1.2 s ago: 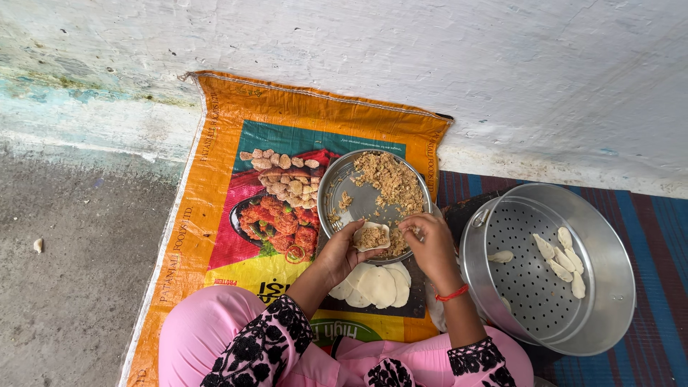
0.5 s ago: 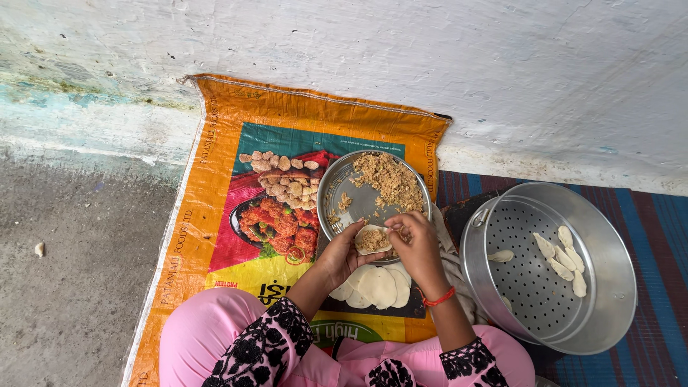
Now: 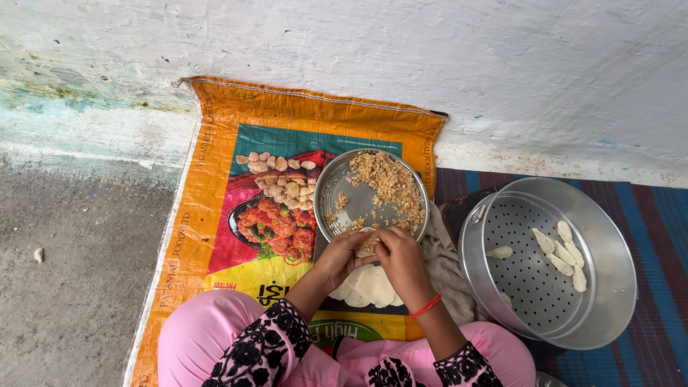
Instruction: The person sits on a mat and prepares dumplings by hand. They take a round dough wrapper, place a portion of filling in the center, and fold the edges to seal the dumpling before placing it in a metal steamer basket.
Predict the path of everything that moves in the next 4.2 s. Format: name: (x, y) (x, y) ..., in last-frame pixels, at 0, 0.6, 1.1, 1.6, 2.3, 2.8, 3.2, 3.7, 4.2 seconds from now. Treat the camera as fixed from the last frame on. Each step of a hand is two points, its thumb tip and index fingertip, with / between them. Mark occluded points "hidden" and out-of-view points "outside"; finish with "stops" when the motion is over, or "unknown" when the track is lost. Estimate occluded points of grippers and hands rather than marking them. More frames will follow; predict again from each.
filled white dumpling wrapper: (367, 243) (369, 241) (371, 245) (375, 258) (375, 256) (376, 256) (379, 261) stops
left hand: (364, 231)/(377, 235) (372, 238)/(378, 233) (379, 243)/(382, 243) (384, 262)/(386, 258) (381, 254)/(388, 249) (380, 248)/(390, 250) (379, 259)/(391, 252) (379, 257)/(391, 254) (381, 266)/(392, 263)
right hand: (375, 244)/(375, 232) (387, 248)/(385, 239) (388, 249)/(388, 243) (389, 258)/(390, 254) (392, 257)/(393, 252) (389, 261)/(390, 253) (391, 264)/(392, 258) stops

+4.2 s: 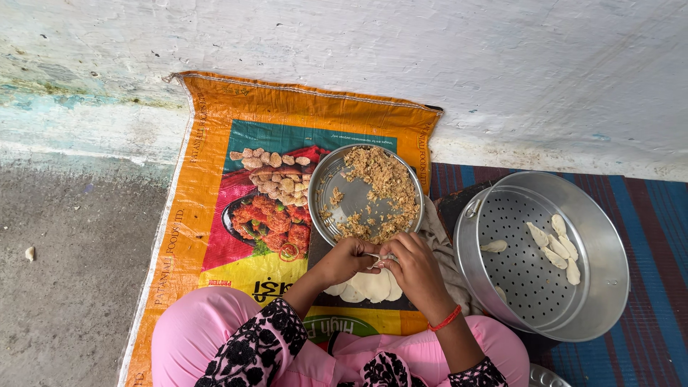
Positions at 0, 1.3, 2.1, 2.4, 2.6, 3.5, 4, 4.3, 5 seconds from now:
filled white dumpling wrapper: (377, 260) (372, 260) (370, 261) (369, 257) (368, 260) (379, 248) (379, 251) (386, 247) (380, 246)
left hand: (377, 262)/(389, 258) (373, 257)/(387, 236) (366, 242)/(379, 234) (363, 236)/(381, 233) (364, 238)/(373, 226) (356, 226)/(379, 224) (365, 239)/(380, 229) (372, 243)/(384, 238) (375, 245)/(384, 237)
right hand: (384, 262)/(386, 256) (380, 263)/(381, 256) (377, 261)/(377, 255) (375, 265)/(376, 253) (374, 263)/(375, 256) (399, 237)/(395, 218) (378, 262)/(380, 243) (382, 258)/(387, 238) (380, 252)/(385, 245)

